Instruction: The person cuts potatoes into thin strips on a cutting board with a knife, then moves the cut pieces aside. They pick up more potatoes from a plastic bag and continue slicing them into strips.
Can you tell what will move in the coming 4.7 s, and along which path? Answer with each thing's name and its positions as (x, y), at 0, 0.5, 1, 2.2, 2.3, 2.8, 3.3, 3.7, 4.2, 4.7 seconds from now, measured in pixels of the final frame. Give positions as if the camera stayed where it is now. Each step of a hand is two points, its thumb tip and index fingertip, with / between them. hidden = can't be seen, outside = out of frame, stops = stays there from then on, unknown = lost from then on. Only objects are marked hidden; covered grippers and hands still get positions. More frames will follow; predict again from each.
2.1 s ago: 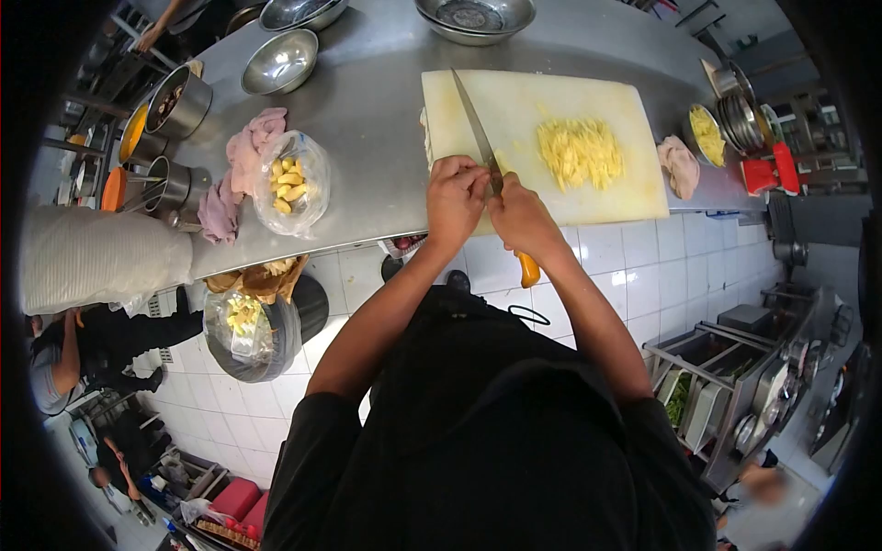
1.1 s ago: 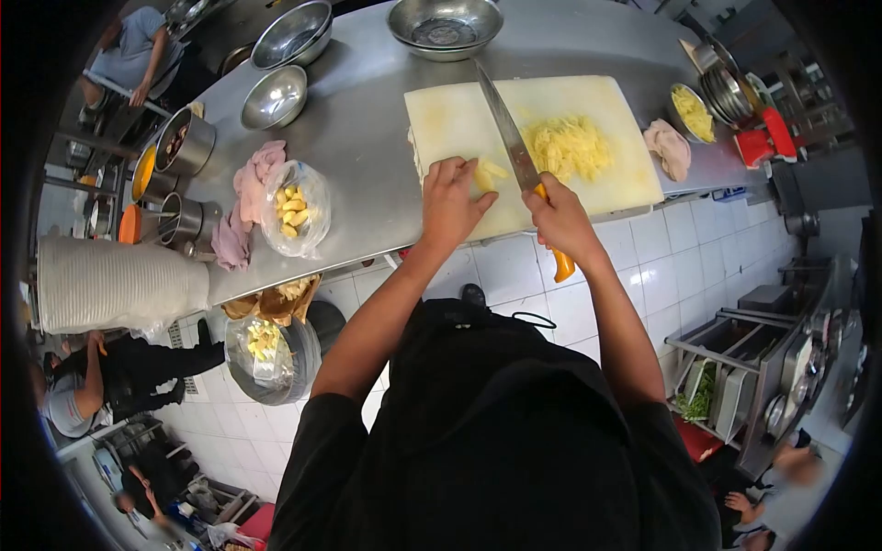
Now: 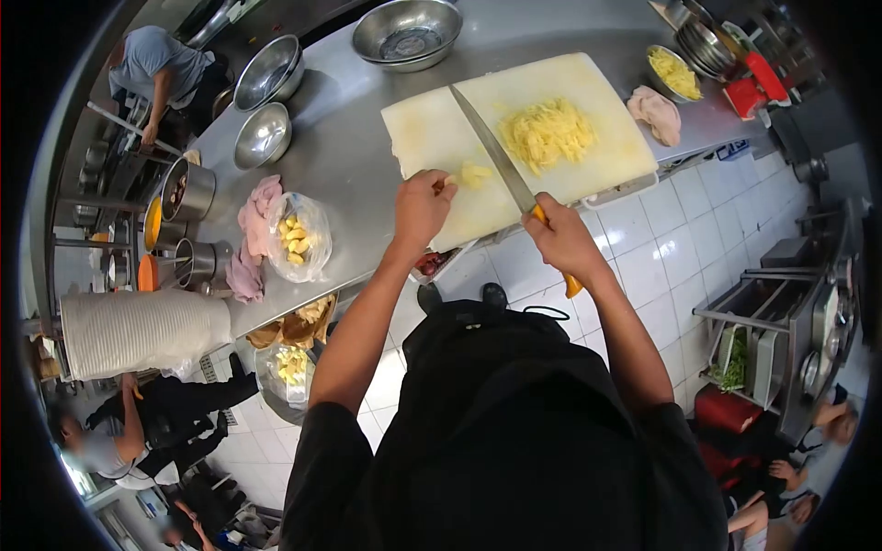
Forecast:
knife with orange handle: (514, 183) (518, 185) (534, 193) (532, 212) (533, 221) (522, 233) (521, 234) (522, 237) (529, 239) (531, 248)
left hand: (455, 190)/(450, 179) (455, 168)/(462, 156) (480, 180)/(482, 160) (440, 193)/(442, 185) (452, 184)/(451, 176) (460, 182)/(459, 175) (464, 192)/(465, 182) (462, 181)/(457, 170) (471, 169)/(469, 165) (467, 174)/(466, 167)
right hand: (526, 218)/(537, 218) (529, 222)/(539, 223) (545, 226)/(553, 232) (542, 243)/(554, 251) (545, 252)/(556, 260) (535, 266)/(545, 266) (534, 268)/(545, 266) (536, 272)/(546, 272) (540, 272)/(552, 272) (545, 283)/(556, 283)

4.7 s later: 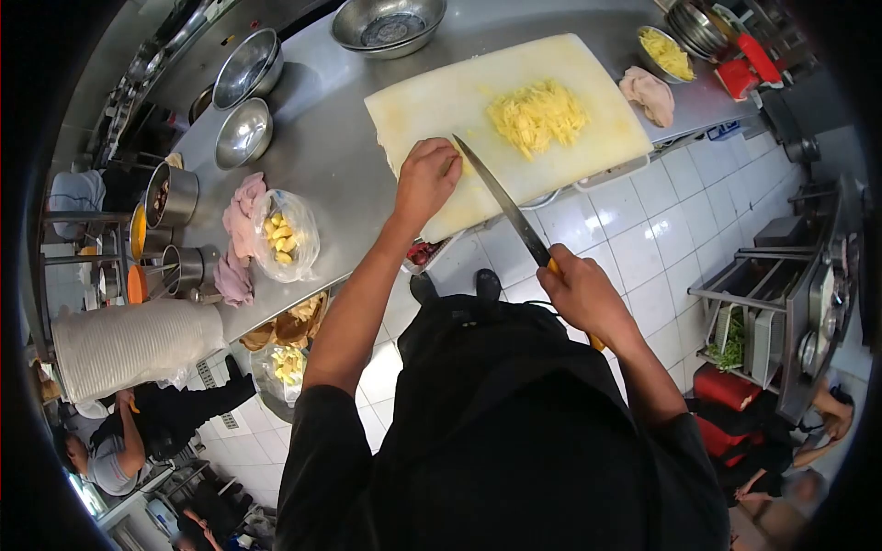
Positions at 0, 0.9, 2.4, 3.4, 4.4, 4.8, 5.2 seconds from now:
knife with orange handle: (528, 236) (496, 181) (465, 150) (464, 160) (459, 150) (474, 149) (472, 150)
right hand: (543, 272)/(555, 271) (502, 197)/(514, 201) (472, 168)/(482, 168) (468, 180)/(479, 179) (462, 168)/(472, 168) (480, 165)/(489, 165) (480, 167)/(490, 170)

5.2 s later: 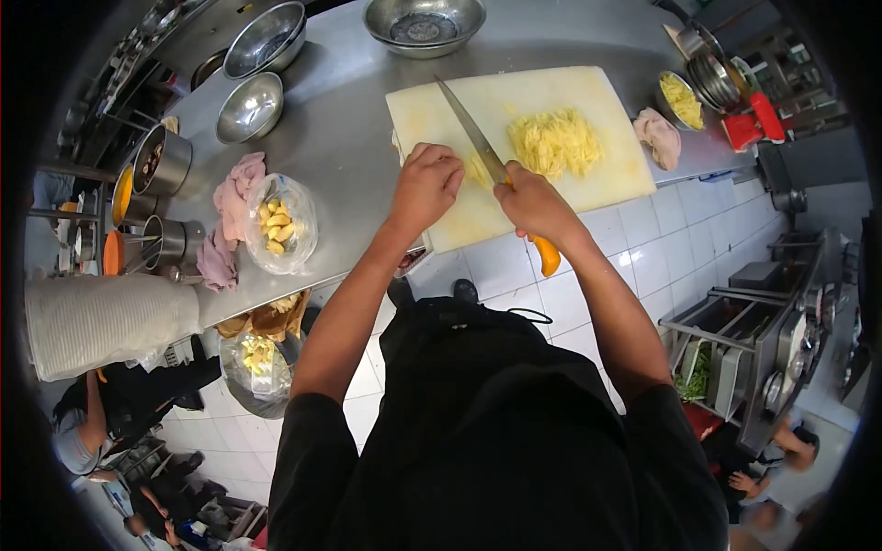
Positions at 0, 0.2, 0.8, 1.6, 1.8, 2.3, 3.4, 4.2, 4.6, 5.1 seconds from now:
knife with orange handle: (496, 169) (488, 170) (482, 168) (494, 175) (504, 174) (494, 174) (489, 172) (482, 164) stops
small stack of potato slices: (477, 169) (473, 170) (471, 169) (476, 176) (483, 180) (474, 176) (477, 180) (470, 178) (461, 177) (460, 178)
left hand: (459, 174)/(460, 166) (460, 174)/(459, 165) (462, 170)/(464, 157) (472, 181)/(469, 167) (477, 189)/(479, 177) (463, 183)/(462, 171) (466, 191)/(470, 182) (458, 183)/(457, 176) (450, 185)/(448, 176) (448, 176)/(449, 170)
right hand: (502, 187)/(509, 191) (497, 190)/(503, 193) (490, 188)/(498, 190) (501, 198)/(510, 197) (509, 195)/(517, 196) (500, 193)/(508, 195) (497, 192)/(501, 194) (490, 185)/(498, 184) (475, 180)/(483, 173) (483, 179)/(488, 179)

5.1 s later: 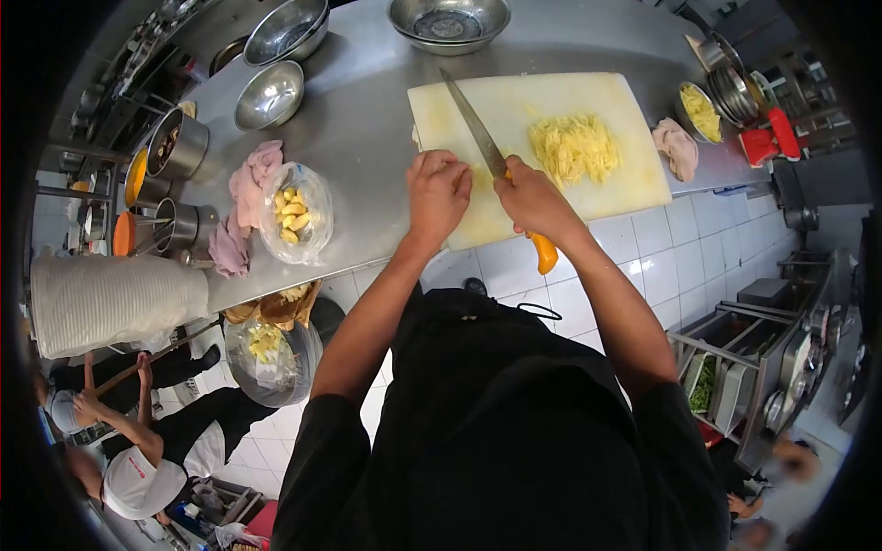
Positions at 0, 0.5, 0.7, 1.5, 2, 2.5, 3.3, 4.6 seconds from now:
knife with orange handle: (496, 163) (484, 169) (483, 154) (485, 160) (516, 178) (496, 182) (490, 178) (482, 164)
small stack of potato slices: (480, 178) (479, 175) (478, 172) (459, 185) (485, 183) stops
left hand: (467, 174)/(468, 168) (470, 172)/(472, 166) (469, 167)/(472, 164) (449, 174)/(447, 163) (474, 183)/(473, 176) stops
right hand: (502, 180)/(507, 180) (486, 187)/(494, 187) (489, 172)/(495, 174) (492, 181)/(498, 182) (522, 201)/(528, 201) (501, 204)/(509, 201) (491, 200)/(498, 195) (485, 185)/(493, 188)

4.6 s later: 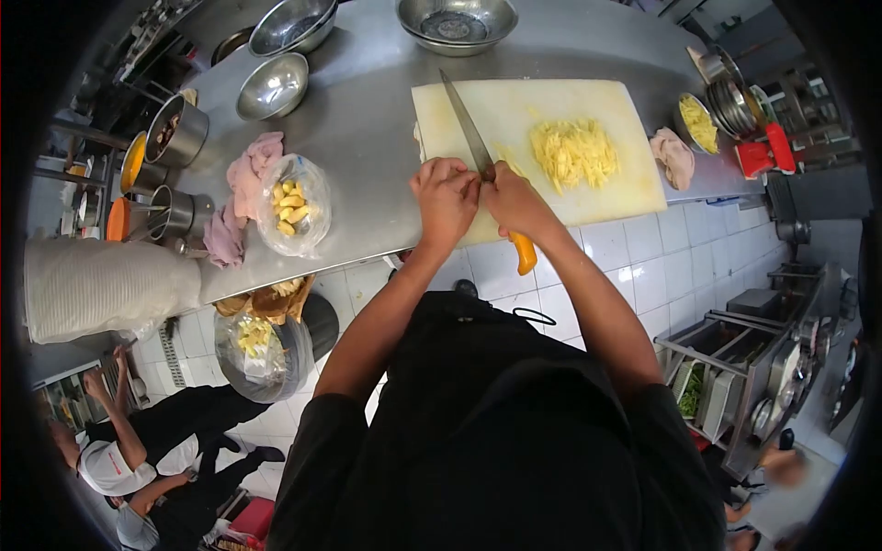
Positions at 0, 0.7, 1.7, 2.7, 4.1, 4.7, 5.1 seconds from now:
knife with orange handle: (484, 164) (534, 171) (574, 162) (519, 188) (487, 169) (492, 167) (488, 158)
left hand: (473, 184)/(476, 180) (461, 174)/(457, 162) (566, 188)/(571, 178) (485, 196)/(485, 191) (474, 183)/(463, 174) (469, 174)/(462, 172) (461, 177)/(458, 170)
right hand: (487, 185)/(493, 188) (536, 194)/(543, 194) (579, 219)/(592, 199) (526, 214)/(533, 195) (489, 194)/(499, 189) (495, 189)/(504, 185) (491, 180)/(501, 180)

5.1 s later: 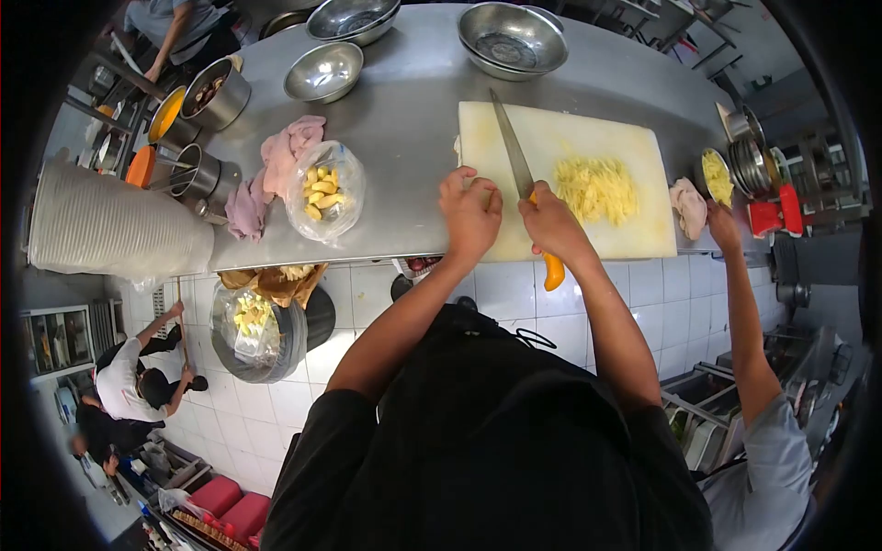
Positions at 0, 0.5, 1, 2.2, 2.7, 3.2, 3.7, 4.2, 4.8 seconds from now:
knife with orange handle: (524, 182) (553, 209) (568, 205) (560, 245) (541, 280) (554, 261) (552, 256) stops
left hand: (493, 195)/(492, 188) (484, 193)/(480, 175) (555, 214)/(550, 203) (562, 185)/(585, 171) (324, 207)/(322, 195) (372, 190)/(371, 167) (323, 199)/(312, 192) (303, 172)/(298, 166) (407, 188)/(406, 173)
right hand: (524, 202)/(532, 204) (552, 235)/(561, 232) (576, 251)/(591, 230) (556, 291)/(565, 265) (558, 327)/(561, 305) (561, 311)/(564, 289) (558, 303)/(561, 282) (551, 295)/(555, 278) (546, 290)/(555, 270)

